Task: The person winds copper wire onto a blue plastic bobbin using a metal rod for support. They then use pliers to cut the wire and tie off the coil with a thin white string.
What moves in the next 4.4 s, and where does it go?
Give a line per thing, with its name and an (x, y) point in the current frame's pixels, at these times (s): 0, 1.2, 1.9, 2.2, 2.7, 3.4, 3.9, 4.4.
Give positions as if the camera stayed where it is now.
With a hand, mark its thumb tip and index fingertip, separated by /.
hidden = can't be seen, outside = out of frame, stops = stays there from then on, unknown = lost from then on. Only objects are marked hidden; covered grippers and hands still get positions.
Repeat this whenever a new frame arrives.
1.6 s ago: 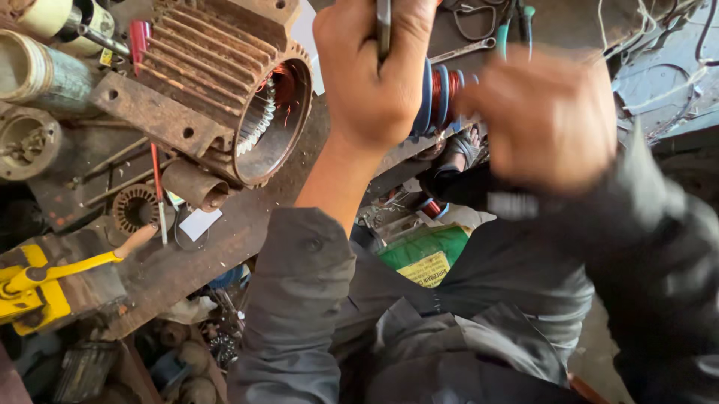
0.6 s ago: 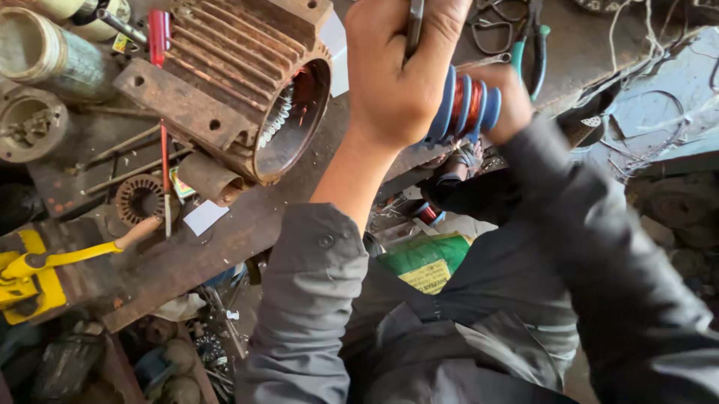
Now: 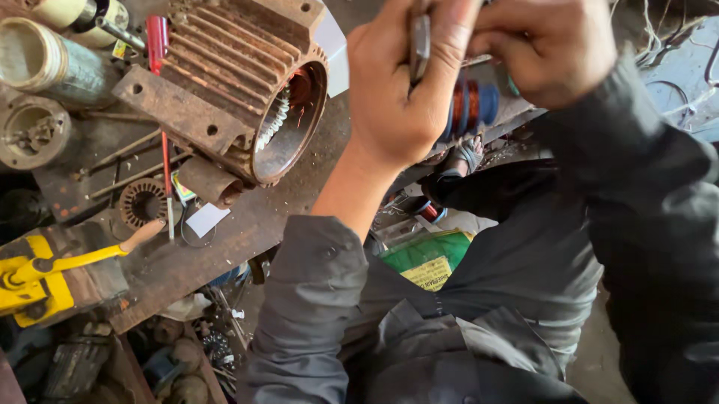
blue plastic bobbin on a metal handle: (463, 108) (444, 82) (459, 109) (466, 103) (451, 92) (463, 96) (481, 124) (477, 91)
copper wire strand: (473, 103) (427, 178) (431, 182) (470, 114) (429, 182) (458, 146) (480, 127) (473, 142)
left hand: (463, 4)/(460, 8) outside/(408, 1) (436, 31)/(430, 59) (456, 32)/(446, 57) (418, 3)/(419, 30) (435, 15)/(432, 45) (492, 50)/(474, 73) (455, 28)/(449, 52)
right hand: (482, 43)/(472, 41) (415, 241)/(413, 235) (421, 216)/(423, 215) (509, 148)/(482, 132) (426, 216)/(424, 215) (436, 181)/(427, 177) (468, 73)/(463, 68) (495, 186)/(481, 169)

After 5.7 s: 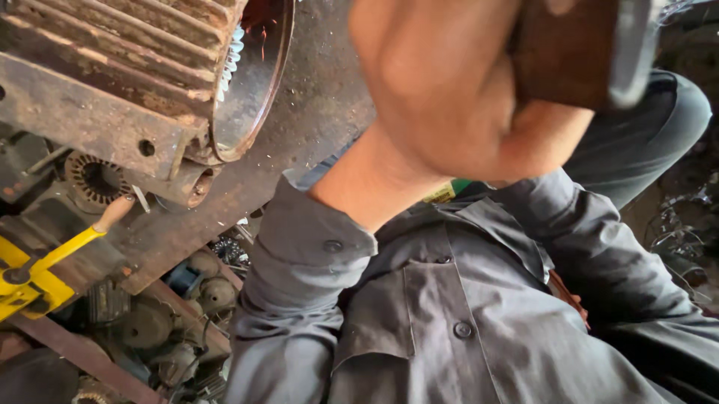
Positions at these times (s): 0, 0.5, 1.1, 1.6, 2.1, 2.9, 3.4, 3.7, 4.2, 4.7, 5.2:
blue plastic bobbin on a metal handle: hidden hidden (581, 129) (624, 80) (585, 58) (631, 131) (611, 43) (630, 117) (620, 23) (646, 142) (657, 61)
copper wire strand: hidden (463, 104) (534, 37) (544, 66) (485, 36) (537, 33) (548, 66) (556, 32) (489, 114) (546, 51) (573, 41)
right hand: (462, 125)/(449, 112) (467, 162)/(454, 141) outside (571, 106)/(576, 85) (440, 99)/(439, 103) (500, 1)/outside (579, 145)/(560, 143) outside (492, 165)/(475, 148) outside (624, 106)/(603, 104)

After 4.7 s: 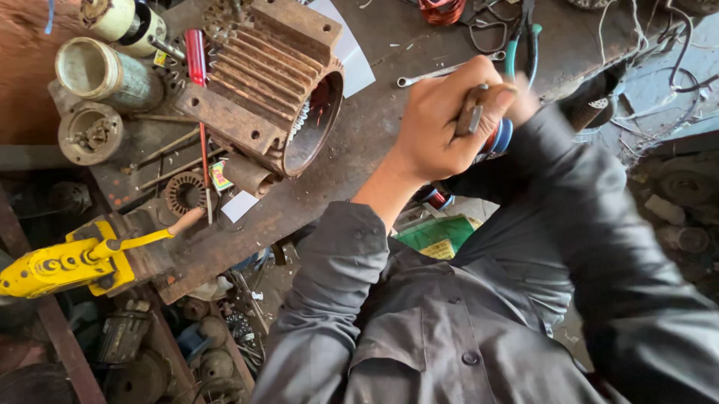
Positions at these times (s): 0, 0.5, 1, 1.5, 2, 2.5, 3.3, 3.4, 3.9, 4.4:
blue plastic bobbin on a metal handle: (498, 137) (490, 101) (471, 94) (492, 125) (486, 99) (451, 85) (441, 186) (444, 183) (438, 186) (414, 196)
copper wire strand: (492, 139) (485, 116) (438, 180) (491, 123) (478, 134) (452, 137) (425, 189) (426, 188) (430, 190) (428, 195)
left hand: (510, 93)/(499, 100) (482, 41)/(470, 56) (452, 27)/(448, 45) (501, 63)/(487, 75) (464, 44)/(457, 61) outside/(418, 21) (405, 288)/(395, 256) (408, 272)/(398, 245) (405, 278)/(395, 250) (381, 286)/(380, 271)
right hand: (461, 99)/(462, 93) (522, 152)/(507, 148) (436, 212)/(431, 208) (491, 80)/(484, 73) (489, 172)/(487, 165) (450, 168)/(443, 169) (417, 181)/(416, 163) (413, 182)/(407, 160) (407, 177)/(406, 166) (403, 205)/(395, 192)

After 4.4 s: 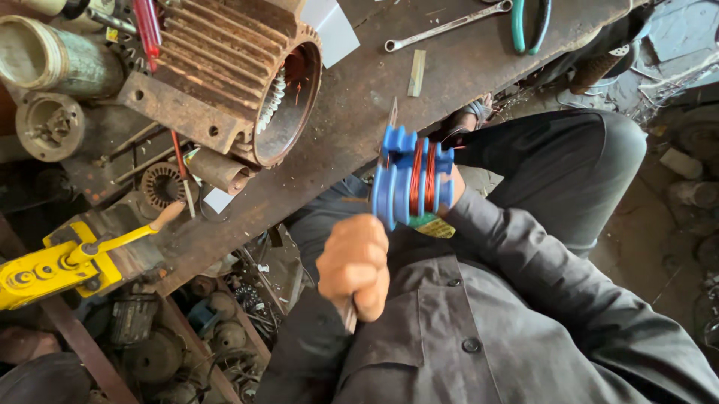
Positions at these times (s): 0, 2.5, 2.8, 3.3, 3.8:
blue plastic bobbin on a metal handle: (410, 183) (462, 39) (475, 71) (448, 33) (464, 20)
copper wire strand: (430, 171) (469, 99) (480, 60) (450, 65) (442, 140)
left hand: (373, 287)/(374, 267) outside outside outside outside
right hand: (404, 182)/(395, 169) (503, 148)/(495, 138) (469, 2)/outside (442, 76)/(439, 79) (445, 196)/(438, 182)

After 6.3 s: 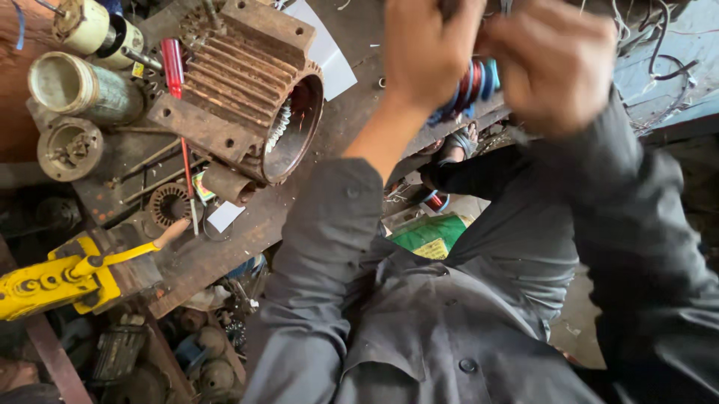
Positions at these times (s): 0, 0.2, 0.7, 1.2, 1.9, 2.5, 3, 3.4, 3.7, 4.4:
blue plastic bobbin on a metal handle: hidden (465, 96) (446, 72) (448, 95) (453, 86) (458, 79) (470, 80) (468, 90) (449, 72) (470, 89)
copper wire strand: (474, 81) (474, 92) (451, 126) (465, 91) (447, 145) (455, 109) (472, 113) (464, 120) (444, 163) (469, 127)
right hand: (514, 56)/(498, 53) (472, 37)/(465, 39) (448, 167)/(448, 153) (453, 59)/(448, 56) (469, 192)/(460, 181) (429, 142)/(429, 146) (495, 150)/(488, 146) (450, 129)/(448, 137) (447, 219)/(441, 207) (440, 157)/(440, 166)

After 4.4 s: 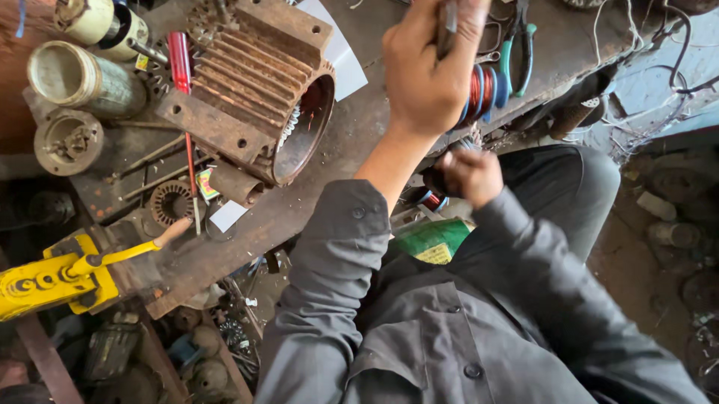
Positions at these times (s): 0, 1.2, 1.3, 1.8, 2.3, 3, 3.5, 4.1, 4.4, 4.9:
blue plastic bobbin on a metal handle: (481, 93) (479, 85) (489, 78) (509, 97) (486, 94) (476, 100) (528, 122) (483, 111) (447, 111) (465, 91)
copper wire strand: (472, 130) (455, 166) (451, 179) (508, 114) (451, 174) (468, 129) (519, 122) (464, 142) (443, 127) (476, 164)
left hand: outside/(463, 15) outside/(445, 4) outside/(453, 0) (510, 15)/(502, 1) outside/(472, 17) outside/(457, 31) (543, 52)/(522, 61) (498, 12)/(478, 48) (410, 21)/(406, 49) outside/(396, 31)
right hand: (442, 159)/(442, 169) (453, 207)/(447, 198) (453, 214)/(446, 205) (562, 134)/(538, 134) (448, 196)/(444, 201) (453, 147)/(449, 145) (542, 88)/(533, 78) (438, 116)/(438, 92) (448, 135)/(452, 107) (475, 203)/(472, 185)

